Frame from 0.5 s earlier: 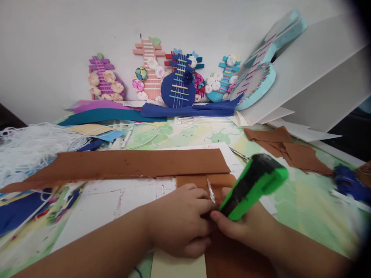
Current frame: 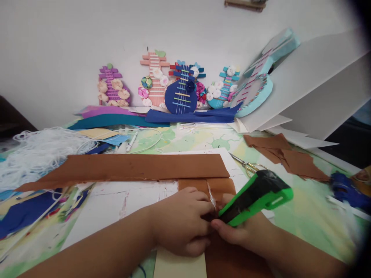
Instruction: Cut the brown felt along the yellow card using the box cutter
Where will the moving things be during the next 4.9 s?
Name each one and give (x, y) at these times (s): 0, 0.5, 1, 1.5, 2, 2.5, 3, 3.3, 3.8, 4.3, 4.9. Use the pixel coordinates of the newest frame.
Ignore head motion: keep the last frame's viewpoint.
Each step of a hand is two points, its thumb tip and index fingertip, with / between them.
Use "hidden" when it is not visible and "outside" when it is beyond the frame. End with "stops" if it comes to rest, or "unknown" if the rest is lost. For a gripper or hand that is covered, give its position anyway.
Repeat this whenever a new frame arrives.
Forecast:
green box cutter: (255, 198) (257, 189) (243, 182) (246, 181) (248, 184) (251, 181) (241, 180) (256, 185) (243, 173) (253, 172) (296, 180)
gold scissors: (249, 166) (249, 166) (249, 166) (249, 166) (249, 166) (249, 166) (249, 166) (249, 166) (249, 166) (249, 166) (271, 170)
yellow card: (181, 264) (181, 264) (181, 264) (175, 265) (172, 266) (172, 266) (172, 266) (172, 266) (172, 266) (177, 275) hidden
left hand: (206, 243)/(205, 235) (205, 244)/(209, 231) (205, 243)/(210, 231) (209, 252)/(207, 238) (210, 251)/(203, 239) (209, 247)/(202, 239) (209, 261)/(208, 242) (206, 260)/(209, 241) (208, 255)/(205, 240) (193, 245)/(202, 241) (123, 250)/(153, 228)
right hand: (211, 222)/(223, 222) (212, 215)/(229, 211) (219, 215)/(229, 213) (221, 210)/(230, 209) (217, 222)/(227, 213) (220, 218)/(227, 211) (224, 213)/(227, 211) (217, 230)/(230, 216) (228, 192)/(237, 201) (263, 175)/(265, 180) (265, 181)/(266, 180)

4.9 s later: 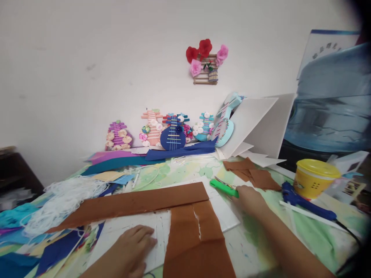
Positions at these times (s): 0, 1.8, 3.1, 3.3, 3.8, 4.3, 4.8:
gold scissors: (231, 186) (249, 249) (201, 214) (200, 212) (195, 219) (193, 226) (195, 231)
left hand: (137, 263)/(157, 243) (236, 254)/(240, 252) outside outside outside outside outside
right hand: (235, 196)/(237, 195) (243, 272)/(224, 240) (212, 178)/(200, 189) (209, 176)/(199, 188) (194, 180)/(191, 195) (187, 190)/(191, 202) (190, 191)/(193, 205)

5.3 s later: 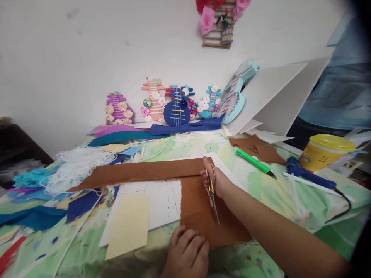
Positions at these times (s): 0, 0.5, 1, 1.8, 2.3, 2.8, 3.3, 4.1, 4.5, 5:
gold scissors: (212, 196) (214, 200) (215, 209) (220, 211) (218, 215) (231, 204) (212, 174) (234, 226) (238, 227) (240, 211)
small brown felt piece: (196, 210) (196, 210) (196, 210) (196, 210) (196, 210) (196, 210) (196, 210) (196, 204) (197, 203) (197, 196)
left hand: (202, 245)/(210, 245) (203, 250)/(211, 247) (206, 254)/(212, 250) (208, 261)/(213, 255) (209, 260)/(213, 253) (208, 260)/(214, 254) (197, 209)/(203, 211) (203, 218)/(205, 226) (208, 223)/(209, 226) (203, 213)/(204, 222)

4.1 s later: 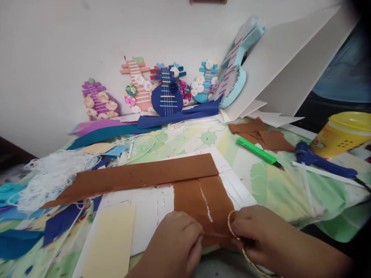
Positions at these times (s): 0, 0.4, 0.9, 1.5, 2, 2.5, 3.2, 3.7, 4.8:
gold scissors: (237, 238) (241, 243) (243, 221) (238, 176) (197, 167) (191, 167) (179, 169) (180, 167) (202, 151)
small brown felt piece: (191, 210) (192, 209) (190, 205) (193, 207) (193, 200) (193, 200) (193, 200) (194, 203) (193, 229)
left hand: (197, 235)/(201, 243) (204, 241)/(206, 244) (197, 229)/(200, 241) (208, 245)/(199, 202) (211, 222)/(193, 190) (215, 218)/(196, 188) (216, 213)/(194, 186) (219, 218)/(194, 189) (200, 255)/(206, 246)
right hand: (242, 241)/(241, 249) (242, 245)/(250, 255) (244, 220)/(253, 229) (223, 185)/(235, 181) (187, 170)/(194, 155) (192, 171)/(189, 165) (169, 173)/(175, 156) (170, 173)/(176, 157) (191, 155)/(196, 145)

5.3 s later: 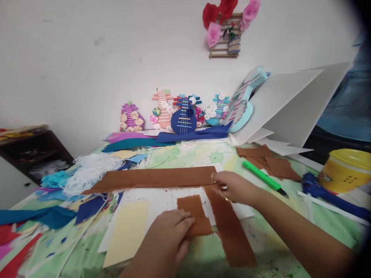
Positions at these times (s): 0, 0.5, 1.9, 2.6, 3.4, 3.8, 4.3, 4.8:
gold scissors: (221, 192) (235, 194) (206, 182) (212, 179) (208, 182) (209, 183) (205, 185) (212, 180)
small brown felt piece: (197, 218) (199, 246) stops
left hand: (186, 242)/(195, 224) (207, 220)/(200, 197) unknown
right hand: (219, 187)/(221, 189) (236, 178)/(234, 178) (199, 168)/(204, 174) (224, 161)/(206, 160) (219, 161)/(207, 165) (219, 167)/(208, 167) (206, 168)/(204, 174) (217, 159)/(213, 167)

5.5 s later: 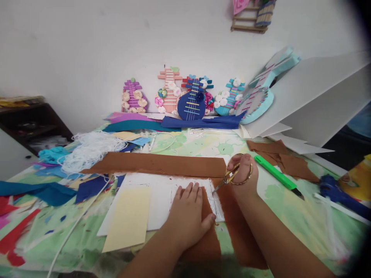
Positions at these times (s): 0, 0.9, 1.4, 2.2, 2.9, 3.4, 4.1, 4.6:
gold scissors: (230, 176) (244, 172) (273, 189) hidden (302, 144) (284, 161) (264, 181) (276, 189)
small brown felt piece: (208, 238) (208, 238) (208, 233) (282, 213) (281, 148) (294, 156) stops
left hand: (214, 213)/(202, 187) (211, 211)/(206, 192) (201, 196)/(206, 192) (314, 240)/(332, 229) (224, 223)/(232, 191) (218, 164)/(212, 152) (210, 160)/(205, 150) (202, 211)/(199, 191)
right hand: (247, 153)/(234, 159) (266, 152)/(248, 159) unknown

